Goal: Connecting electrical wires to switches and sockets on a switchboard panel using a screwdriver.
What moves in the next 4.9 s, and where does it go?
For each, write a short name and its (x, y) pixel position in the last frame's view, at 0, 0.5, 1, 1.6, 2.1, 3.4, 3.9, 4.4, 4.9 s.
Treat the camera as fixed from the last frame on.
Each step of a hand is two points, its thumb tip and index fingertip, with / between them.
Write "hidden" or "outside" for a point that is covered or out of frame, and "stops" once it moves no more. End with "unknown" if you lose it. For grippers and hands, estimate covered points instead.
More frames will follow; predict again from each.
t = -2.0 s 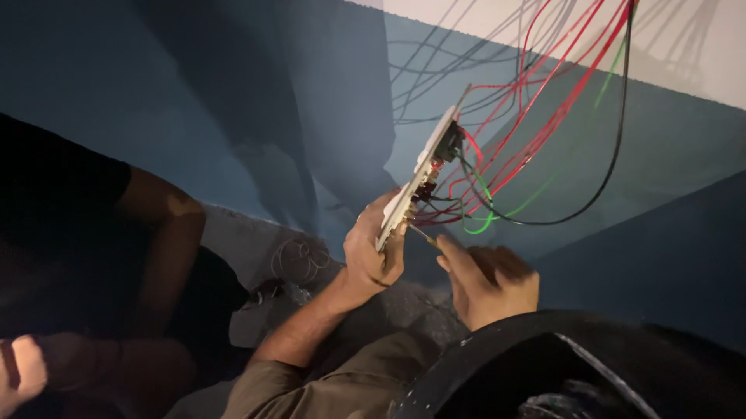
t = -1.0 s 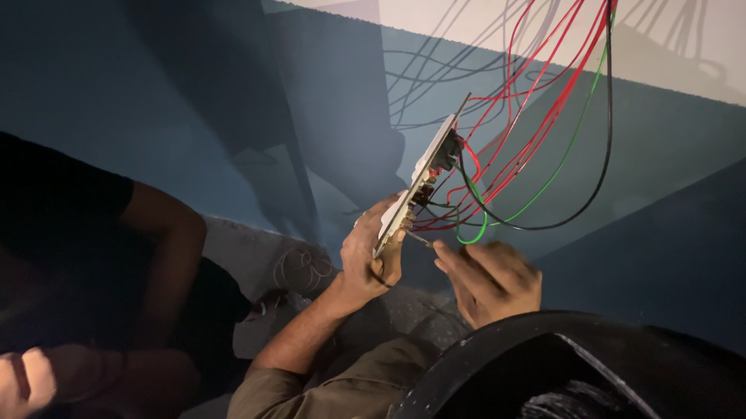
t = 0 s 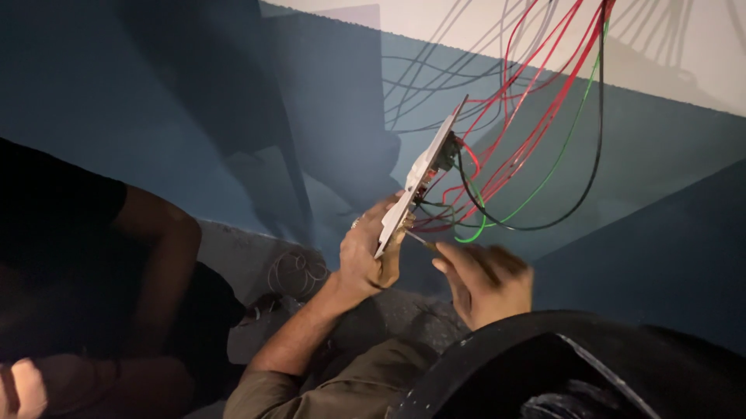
white switchboard panel: (422, 179) (430, 190) (405, 194) (338, 194) (368, 191) (399, 203) (401, 199) (408, 188) (407, 190)
yellow-handled screwdriver: (431, 246) (446, 255) (520, 286) (483, 181) hidden (411, 265) (412, 262) (418, 253) (418, 256)
bundle of red, green and black wires: (545, 107) (545, 107) (545, 107) (514, 98) (554, 46) (533, 107) (526, 111) (527, 94) (530, 101)
left hand: (397, 227)/(400, 210) (386, 241)/(402, 206) (381, 241)/(370, 220) (328, 234)/(286, 208) (345, 185)/(325, 153) (373, 205)/(378, 182) (377, 207)/(386, 193) (389, 211)/(391, 193) (392, 212)/(396, 195)
right hand: (436, 263)/(441, 248) (441, 265)/(435, 249) (493, 264)/(495, 250) (498, 191)/(486, 156) (502, 235)/(496, 217) (416, 234)/(409, 215) (403, 220)/(407, 212) stops

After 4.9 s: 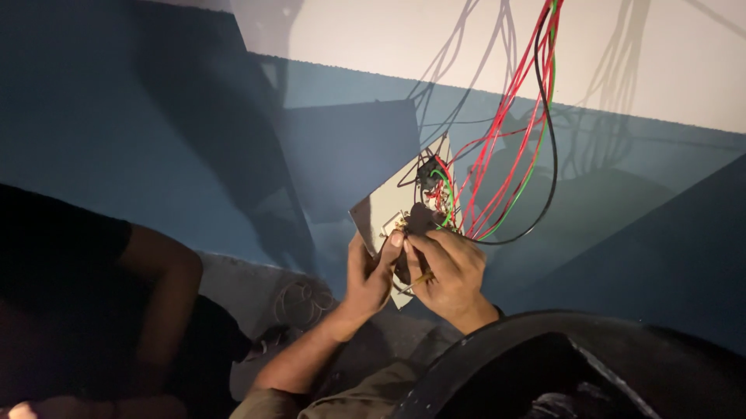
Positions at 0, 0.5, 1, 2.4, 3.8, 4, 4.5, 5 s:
white switchboard panel: (408, 215) (401, 209) (414, 208) (417, 204) (418, 202) (417, 202) (434, 204) (417, 207)
yellow-handled screwdriver: (422, 280) (445, 289) (431, 258) (425, 256) (430, 258) (428, 253) stops
left hand: (394, 237)/(397, 221) (386, 240)/(358, 218) (398, 240)/(377, 227) (400, 238)/(382, 226) (401, 238)/(389, 231) (401, 238)/(392, 229) (406, 248)/(411, 235) (398, 235)/(388, 224)
right hand: (406, 242)/(415, 236) (427, 285)/(429, 255) (449, 278)/(428, 256) (444, 277)/(438, 256) (440, 273)/(440, 256) (451, 285)/(436, 254) (459, 276)/(442, 244) (445, 271)/(434, 246)

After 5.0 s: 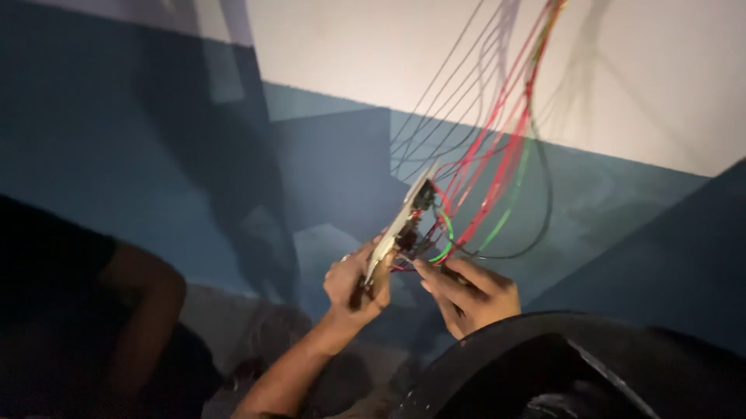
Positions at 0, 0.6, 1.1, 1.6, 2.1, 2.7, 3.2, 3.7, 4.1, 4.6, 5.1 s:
white switchboard panel: (402, 225) (404, 220) (402, 233) (410, 240) (426, 229) (384, 213) (364, 222) (373, 225) (378, 225) (373, 212) (381, 217)
yellow-handled screwdriver: (414, 262) (412, 266) (426, 286) (445, 360) (454, 299) (409, 285) (428, 275) (452, 263) (398, 263) (369, 317) (434, 275)
bundle of red, green and black wires: (507, 145) (507, 145) (507, 145) (507, 145) (507, 145) (507, 145) (442, 163) (443, 163) (470, 176) (470, 176) (478, 176)
left hand: (384, 251)/(375, 240) (387, 252)/(377, 241) (384, 266)/(384, 257) (412, 208)/(415, 203) (457, 202)/(466, 204) (378, 262)/(379, 243) (360, 262)/(359, 238) (365, 263)/(363, 243) (370, 264)/(367, 247) (371, 249)/(366, 239) (370, 254)/(368, 243)
right hand: (428, 285)/(418, 260) (422, 291)/(413, 263) (423, 296)/(414, 275) (436, 363)/(438, 344) (459, 284)/(449, 277) (405, 253)/(404, 256) (429, 219)/(428, 219) (434, 266)/(430, 252) (390, 266)/(388, 253) (377, 320)/(367, 303) (431, 233)/(438, 224)

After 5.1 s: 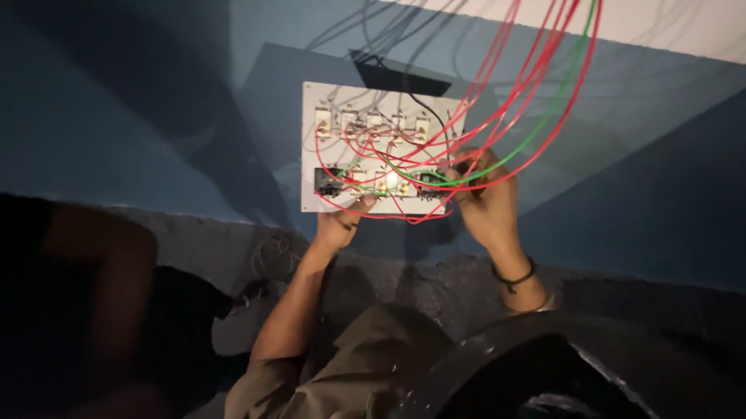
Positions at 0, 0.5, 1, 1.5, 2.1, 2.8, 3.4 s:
white switchboard panel: (382, 151) (371, 161) (377, 162) (376, 174) (373, 178) (367, 181) (380, 206)
yellow-handled screwdriver: (456, 224) (534, 169) (472, 197) (406, 226) (477, 226) (473, 210) hidden
bundle of red, green and black wires: (525, 91) (489, 78) (471, 103) (471, 103) (471, 103) (458, 114) (444, 116)
left hand: (373, 198)/(369, 185) (368, 210)/(364, 202) (365, 213)/(359, 203) (360, 222)/(361, 210) (357, 238)/(360, 223) (348, 241)/(361, 231) (358, 262)/(359, 251)
right hand: (450, 172)/(459, 159) (481, 168)/(508, 164) (430, 272)/(431, 235) (383, 232)/(375, 236) (481, 218)/(463, 218) (443, 199)/(440, 198) (403, 105)/(422, 94)

